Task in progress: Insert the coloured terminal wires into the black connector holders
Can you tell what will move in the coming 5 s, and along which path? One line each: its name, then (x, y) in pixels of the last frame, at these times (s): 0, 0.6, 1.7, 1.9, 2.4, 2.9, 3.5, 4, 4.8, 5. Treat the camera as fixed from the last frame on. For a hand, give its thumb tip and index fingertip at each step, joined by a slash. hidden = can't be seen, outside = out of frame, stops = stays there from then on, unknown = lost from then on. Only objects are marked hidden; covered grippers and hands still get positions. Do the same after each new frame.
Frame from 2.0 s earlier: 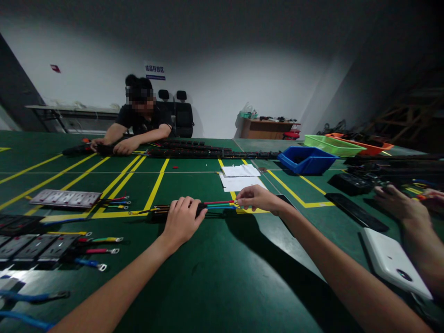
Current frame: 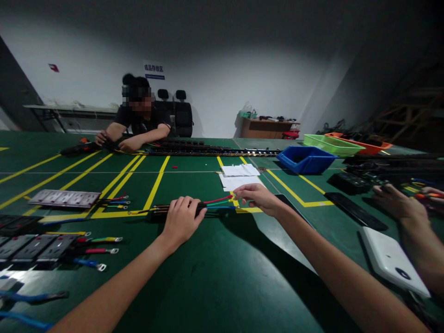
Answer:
right hand: (235, 196)/(234, 195) (235, 197)/(235, 198) (232, 197)/(234, 197) (233, 196)/(234, 195) (235, 204)/(238, 202) (234, 198)/(236, 195) (233, 197)/(234, 196) (233, 205)/(236, 204) (232, 200)/(236, 201) (231, 197)/(235, 197)

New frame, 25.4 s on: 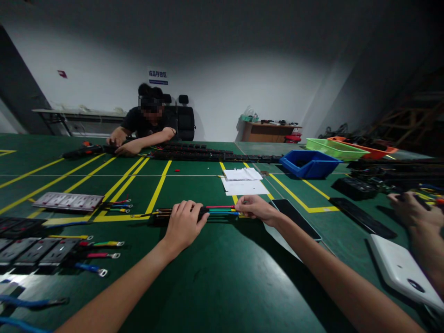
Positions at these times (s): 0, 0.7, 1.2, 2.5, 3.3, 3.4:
right hand: (234, 207)/(240, 207) (239, 200)/(237, 198) (238, 201)/(238, 203) (237, 204)/(234, 204) (236, 206)/(239, 207) (236, 205)/(239, 207)

